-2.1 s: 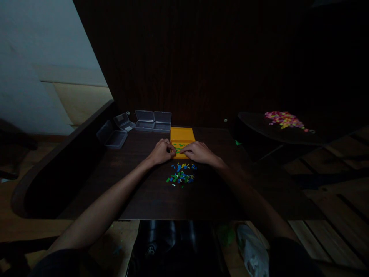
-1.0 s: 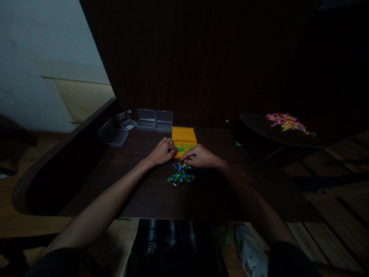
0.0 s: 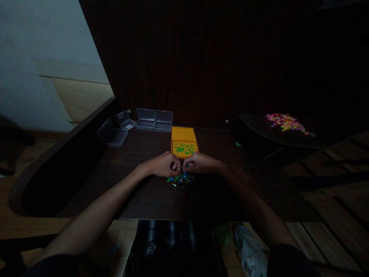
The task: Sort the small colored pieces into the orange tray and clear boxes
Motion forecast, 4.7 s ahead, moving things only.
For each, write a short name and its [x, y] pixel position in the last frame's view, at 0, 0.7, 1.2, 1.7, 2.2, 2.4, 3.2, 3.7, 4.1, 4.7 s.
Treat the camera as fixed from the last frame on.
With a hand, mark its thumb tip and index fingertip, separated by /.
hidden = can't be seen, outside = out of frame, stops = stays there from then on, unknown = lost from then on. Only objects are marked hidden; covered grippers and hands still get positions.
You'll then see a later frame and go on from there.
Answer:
left hand: [178, 173]/[179, 175] [178, 172]/[179, 175] [178, 162]/[180, 163] [177, 158]/[179, 161] [176, 156]/[178, 159] [176, 155]/[177, 158] [181, 153]/[182, 153] [177, 150]/[180, 148] [176, 151]/[179, 150] [176, 152]/[179, 152]
right hand: [186, 171]/[184, 172] [193, 148]/[195, 152] [189, 150]/[188, 151] [190, 149]/[188, 149] [193, 150]/[187, 149] [193, 149]/[188, 149] [183, 152]/[182, 154] [190, 149]/[189, 149] [192, 151]/[189, 151] [193, 151]/[188, 151]

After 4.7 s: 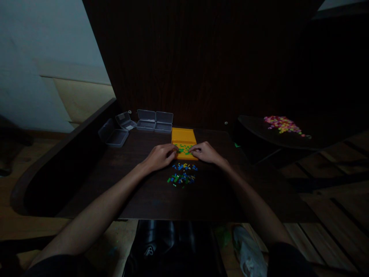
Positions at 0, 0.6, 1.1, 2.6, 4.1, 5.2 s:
left hand: [176, 153]/[179, 152] [175, 153]/[178, 152] [176, 153]/[179, 153] [176, 154]/[179, 153] [174, 168]/[179, 167] [177, 184]/[175, 178]
right hand: [193, 152]/[188, 152] [189, 151]/[189, 153] [190, 150]/[191, 153] [191, 149]/[190, 151] [199, 168]/[192, 165] [186, 189]/[186, 179]

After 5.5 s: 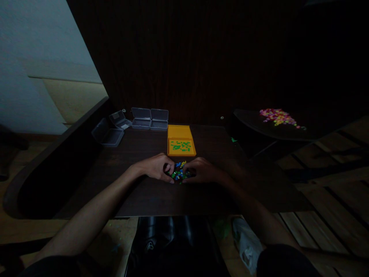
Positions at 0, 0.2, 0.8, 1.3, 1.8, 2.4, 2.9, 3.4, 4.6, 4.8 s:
left hand: [173, 184]/[170, 176] [173, 181]/[171, 177] [169, 176]/[171, 177] [171, 167]/[171, 166] [170, 158]/[170, 158] [169, 153]/[169, 152] [169, 154]/[168, 150] [163, 182]/[165, 170] [163, 180]/[165, 174] [163, 180]/[166, 174]
right hand: [184, 183]/[184, 176] [183, 181]/[184, 177] [186, 162]/[188, 163] [181, 146]/[183, 149] [177, 148]/[179, 150] [173, 154]/[172, 152] [174, 151]/[172, 150] [172, 149]/[172, 148] [183, 173]/[175, 172] [183, 172]/[176, 173]

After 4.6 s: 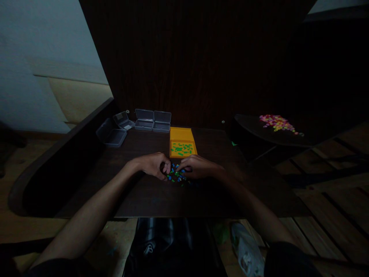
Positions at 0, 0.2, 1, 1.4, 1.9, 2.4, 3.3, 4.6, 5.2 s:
small green piece: hidden hidden hidden [168, 172] [169, 160] [170, 155] hidden hidden hidden
left hand: [165, 181]/[167, 176] [165, 181]/[167, 175] [162, 176]/[166, 176] [163, 174]/[166, 173] [166, 162]/[168, 160] [169, 157]/[170, 155] [168, 157]/[171, 156] [169, 157]/[172, 155] [169, 175]/[172, 173]
right hand: [184, 175]/[176, 174] [184, 174]/[177, 174] [180, 156]/[179, 158] [174, 153]/[172, 154] [178, 151]/[174, 150] [173, 157]/[170, 155] [187, 150]/[186, 149] [191, 151]/[186, 151] [182, 173]/[176, 172]

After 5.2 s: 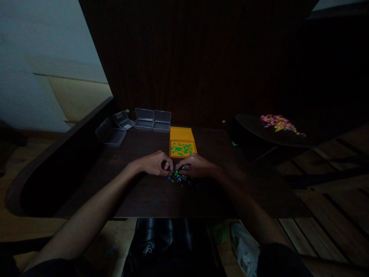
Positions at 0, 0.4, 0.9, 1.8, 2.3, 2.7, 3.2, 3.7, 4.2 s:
left hand: [169, 175]/[172, 173] [166, 174]/[172, 174] [166, 173]/[171, 174] [168, 172]/[170, 173] [168, 172]/[170, 174] [168, 171]/[170, 172] [174, 160]/[175, 160] [175, 156]/[177, 155] [176, 152]/[177, 151]
right hand: [182, 173]/[176, 172] [183, 174]/[176, 174] [180, 173]/[176, 174] [195, 149]/[194, 150] [194, 148]/[194, 151] [197, 150]/[193, 151] [180, 156]/[179, 157] [180, 155]/[179, 155] [191, 153]/[188, 152]

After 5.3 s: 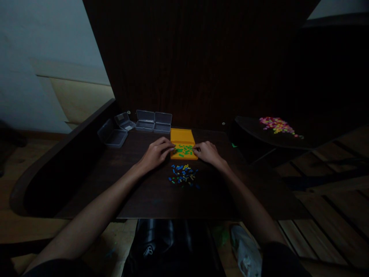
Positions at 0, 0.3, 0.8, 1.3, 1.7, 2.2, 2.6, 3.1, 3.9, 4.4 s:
left hand: [174, 149]/[176, 148] [173, 149]/[176, 147] [176, 152]/[179, 148] [175, 151]/[178, 148] [174, 150]/[175, 148] [175, 151]/[175, 149] [174, 151]/[175, 148] [169, 155]/[172, 156] [170, 159]/[174, 161] [174, 178]/[173, 178]
right hand: [195, 150]/[193, 150] [196, 151]/[193, 152] [181, 151]/[178, 150] [179, 151]/[177, 151] [179, 150]/[176, 150] [179, 151]/[176, 150] [179, 151]/[177, 151] [181, 147]/[179, 147] [183, 147]/[179, 147] [181, 179]/[176, 179]

